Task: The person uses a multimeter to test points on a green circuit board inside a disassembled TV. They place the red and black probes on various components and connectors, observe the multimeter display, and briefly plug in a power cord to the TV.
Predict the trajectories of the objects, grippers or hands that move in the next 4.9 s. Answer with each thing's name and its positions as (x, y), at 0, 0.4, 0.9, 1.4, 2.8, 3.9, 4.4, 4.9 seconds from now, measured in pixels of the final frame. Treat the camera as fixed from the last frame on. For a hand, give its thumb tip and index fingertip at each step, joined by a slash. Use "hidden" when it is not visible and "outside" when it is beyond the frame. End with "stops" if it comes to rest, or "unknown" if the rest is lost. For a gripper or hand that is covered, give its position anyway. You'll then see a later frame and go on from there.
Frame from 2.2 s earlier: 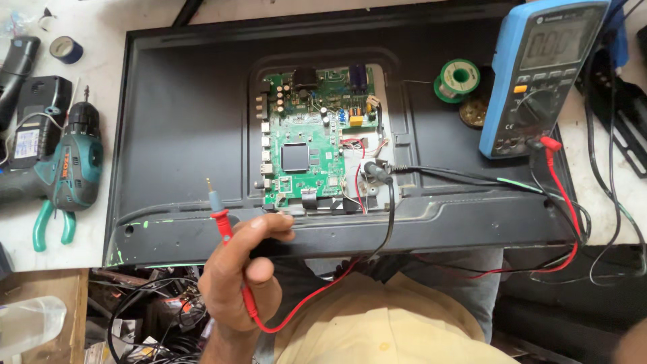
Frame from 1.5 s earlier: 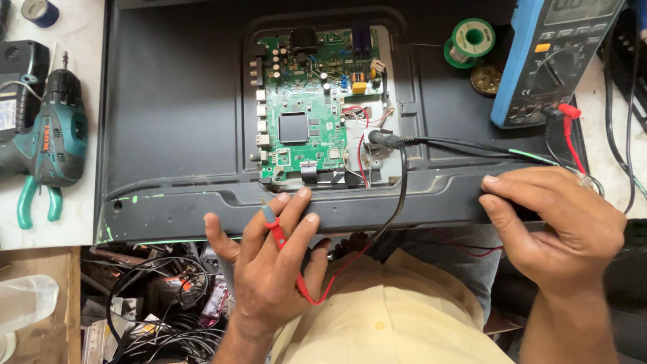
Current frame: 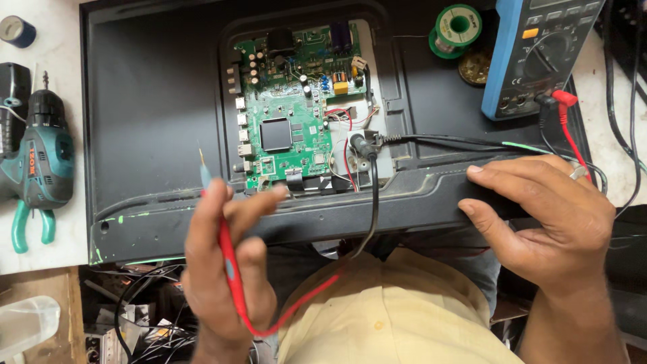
red multimeter probe: (225, 246) (209, 207) (242, 186) (248, 185) (247, 191) (242, 191) stops
left hand: (258, 244)/(220, 190) (244, 176)/(243, 148) (270, 171)/(273, 166) (274, 172)/(276, 169) (273, 174)/(275, 171) (269, 176)/(272, 172) (271, 175)/(272, 170) (269, 170)/(270, 165)
right hand: (460, 195)/(479, 168) (374, 242)/(373, 210) (329, 250)/(344, 203) (320, 250)/(343, 207) (340, 251)/(335, 199) (338, 255)/(336, 198) (341, 253)/(335, 197) (336, 248)/(336, 196)

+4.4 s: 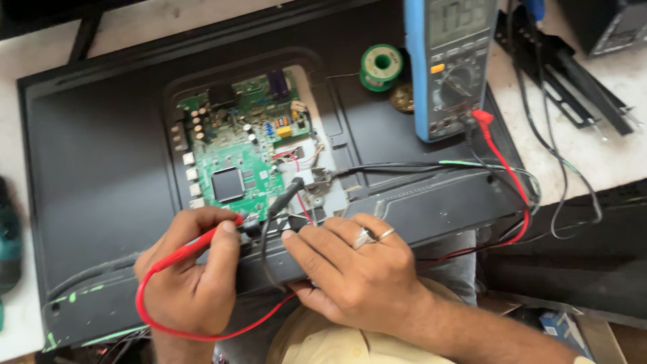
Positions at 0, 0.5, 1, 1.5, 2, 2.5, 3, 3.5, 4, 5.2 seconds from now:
red multimeter probe: (197, 244) (196, 241) (200, 238) (202, 239) (201, 238) (199, 240) (197, 246) (199, 249) (198, 250) (215, 237)
left hand: (224, 223)/(226, 218) (221, 219)/(223, 213) (223, 218)/(224, 214) (226, 219)/(228, 213) (225, 218)/(226, 213) (225, 219)/(225, 214) (225, 224)/(224, 220) (229, 227)/(228, 220) (228, 227)/(229, 221) (239, 211)/(237, 198)

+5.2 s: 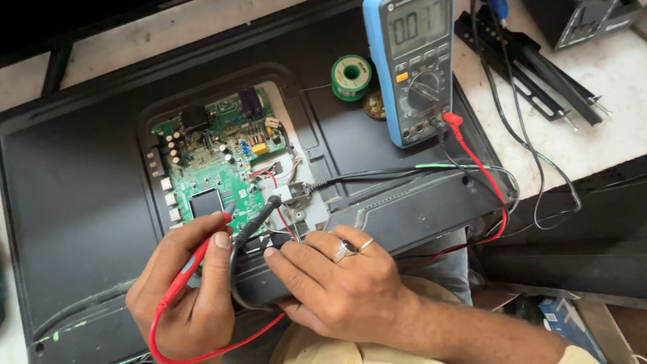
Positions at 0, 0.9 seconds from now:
right hand: (291, 305)/(272, 252) (421, 122)/(449, 102)

